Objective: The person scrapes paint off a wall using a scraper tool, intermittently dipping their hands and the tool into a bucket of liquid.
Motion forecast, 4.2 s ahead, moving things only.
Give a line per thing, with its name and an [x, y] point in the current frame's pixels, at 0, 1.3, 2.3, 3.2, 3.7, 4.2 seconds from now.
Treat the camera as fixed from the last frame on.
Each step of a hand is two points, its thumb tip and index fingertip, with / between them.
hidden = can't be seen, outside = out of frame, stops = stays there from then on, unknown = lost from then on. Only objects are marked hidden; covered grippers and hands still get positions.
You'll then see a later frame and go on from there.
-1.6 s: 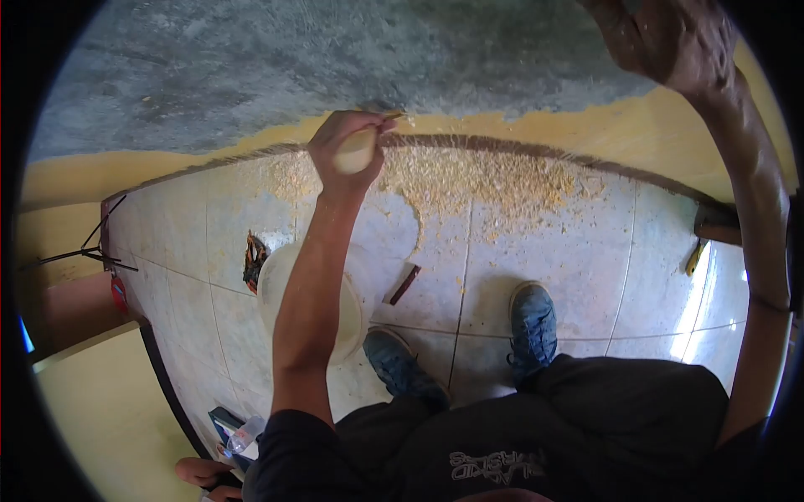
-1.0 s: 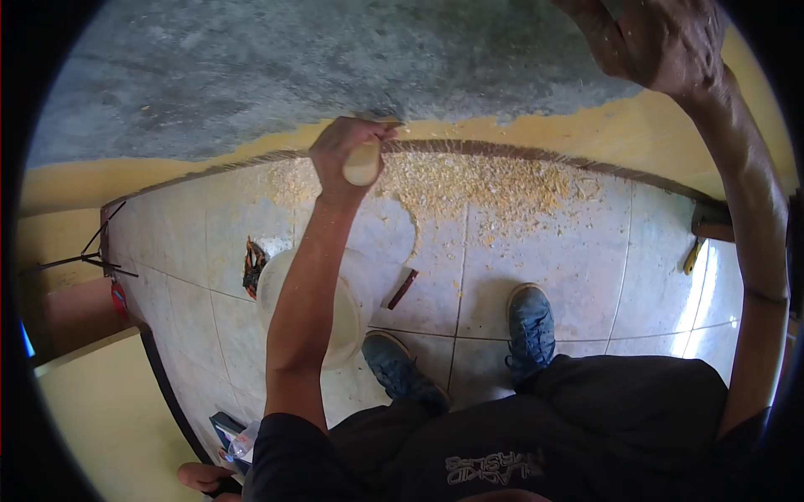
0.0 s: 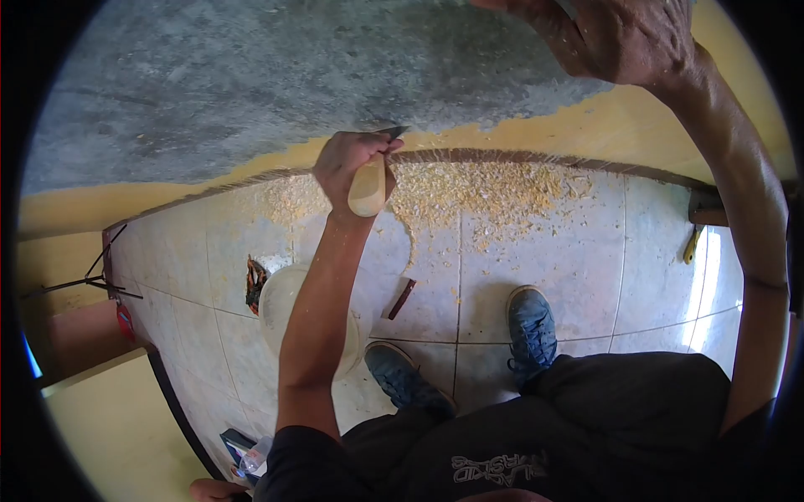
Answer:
paint scraper with wooden handle: [373, 169] [383, 169] [379, 170] [377, 170] [408, 168] [431, 163]
left hand: [384, 138]/[383, 143] [380, 148]/[388, 147] [376, 145]/[377, 150] [377, 155]/[384, 152] [431, 137]/[427, 141] [436, 134]/[433, 135]
right hand: outside [500, 5]/outside [489, 10]/outside [472, 11]/outside [483, 7]/outside [470, 22]/outside

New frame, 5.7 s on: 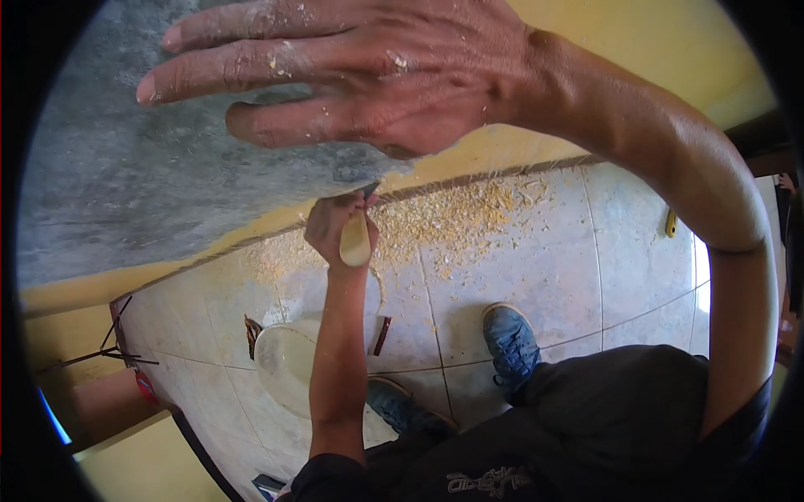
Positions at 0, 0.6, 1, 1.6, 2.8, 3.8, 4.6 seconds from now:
paint scraper with wooden handle: [358, 223] [349, 226] [354, 218] [340, 217] [338, 223] [373, 153] [445, 191]
left hand: [365, 192]/[358, 197] [347, 200]/[350, 205] [350, 201]/[353, 204] [340, 203]/[343, 201] [334, 207]/[336, 199] [384, 202]/[368, 145] [483, 203]/[440, 187]
right hand: [277, 154]/[239, 109] [290, 166]/[250, 118] [293, 146]/[257, 112] [297, 129]/[265, 101] [306, 154]/[285, 122] [342, 235]/[304, 149] [428, 185]/[412, 186]

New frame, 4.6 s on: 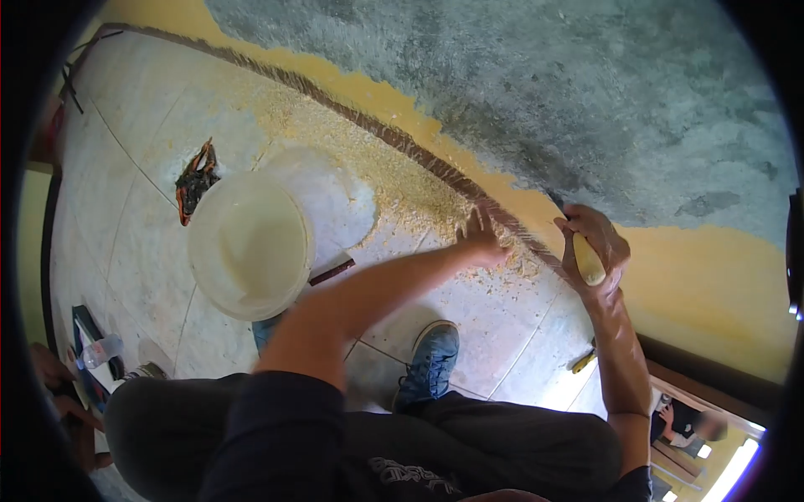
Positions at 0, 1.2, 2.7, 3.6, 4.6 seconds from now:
paint scraper with wooden handle: [578, 241] [511, 211] [508, 222] [490, 205] [457, 186]
left hand: [512, 249]/[489, 209] [340, 194]/[352, 145] [341, 189]/[345, 163] outside outside
right hand: [565, 225]/[567, 218] [512, 194]/[502, 185] [499, 199]/[498, 190] [485, 186]/[482, 177] [442, 162]/[448, 163]

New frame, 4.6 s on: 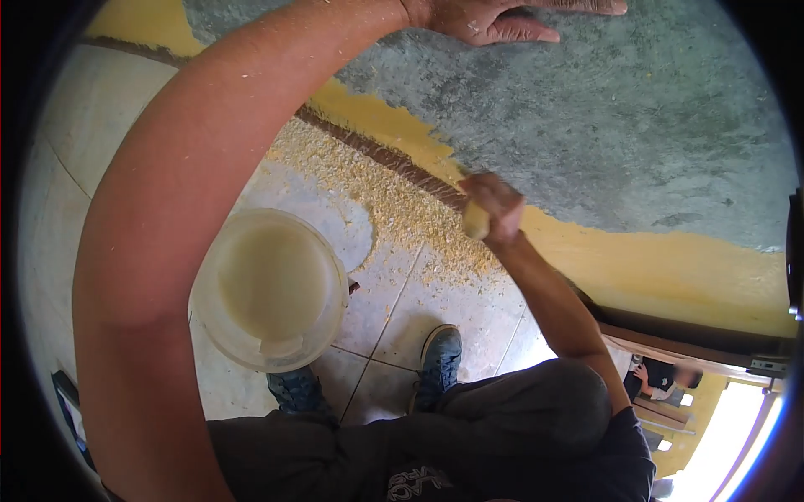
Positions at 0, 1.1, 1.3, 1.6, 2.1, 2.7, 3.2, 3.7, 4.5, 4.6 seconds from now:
paint scraper with wooden handle: [475, 211] [538, 298] [487, 313] [304, 265] [276, 267] [415, 221] [456, 244] [561, 283] [434, 183] [431, 187]
left hand: [542, 35]/[619, 10] [357, 191]/[377, 181] [334, 177]/[365, 156] [228, 241]/[253, 214] [260, 297]/[270, 253] [263, 271]/[273, 254] [305, 93]/[280, 99] [469, 222]/[440, 148] [327, 192]/[320, 133] [328, 195]/[321, 137]
right hand: [460, 189]/[464, 189] [499, 303]/[517, 297] [441, 327]/[456, 323] [280, 282]/[284, 269] [254, 289]/[256, 275] [372, 226]/[391, 216] [423, 236]/[446, 227] [541, 268]/[564, 268] [422, 159]/[419, 155] [424, 169]/[421, 164]

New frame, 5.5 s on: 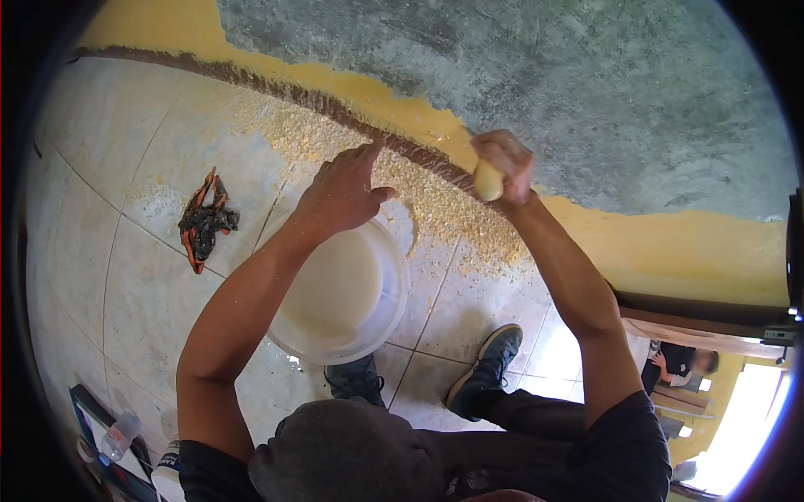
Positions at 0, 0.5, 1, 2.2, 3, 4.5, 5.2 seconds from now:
paint scraper with wooden handle: [486, 176] [478, 165] [488, 172] [503, 183] [509, 186] [496, 187] [483, 177]
left hand: [388, 193]/[377, 144] [384, 192]/[376, 141] [384, 190]/[377, 141] [383, 191]/[379, 142] [383, 190]/[377, 141] [388, 190]/[383, 138] [500, 56]/outside
right hand: [471, 159]/[474, 148] [462, 162]/[464, 149] [467, 156]/[472, 147] [498, 160]/[492, 162] [498, 172]/[496, 163] [495, 164]/[487, 165] [483, 167]/[477, 159]

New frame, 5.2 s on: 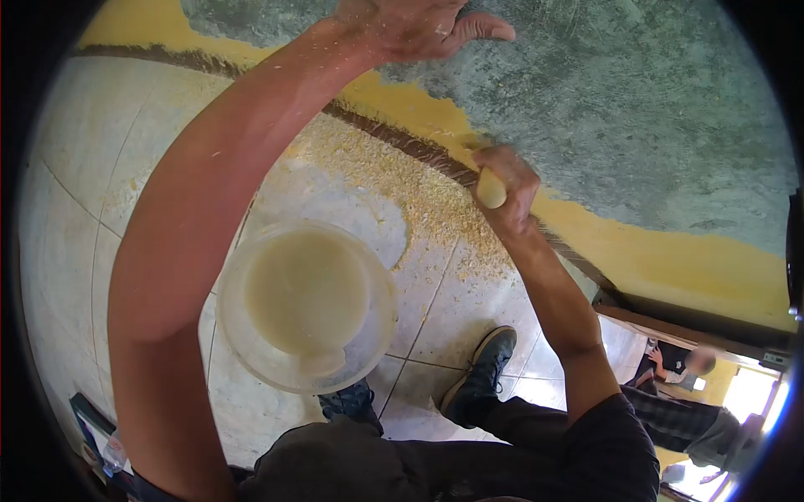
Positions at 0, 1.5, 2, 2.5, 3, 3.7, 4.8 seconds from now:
paint scraper with wooden handle: [489, 182] [439, 319] [312, 311] [356, 313] [383, 268] [247, 255] [422, 251]
left hand: [522, 35]/outside [292, 168]/[316, 130] [288, 328]/[312, 277] [298, 306]/[307, 286] [311, 315]/[322, 310] [341, 317]/[338, 287] [296, 354]/[329, 314]
right hand: [489, 169]/[482, 161] [396, 331]/[416, 316] [330, 314]/[322, 307] [332, 350]/[335, 334] [340, 311]/[338, 306] [254, 304]/[266, 260] [364, 277]/[379, 266]

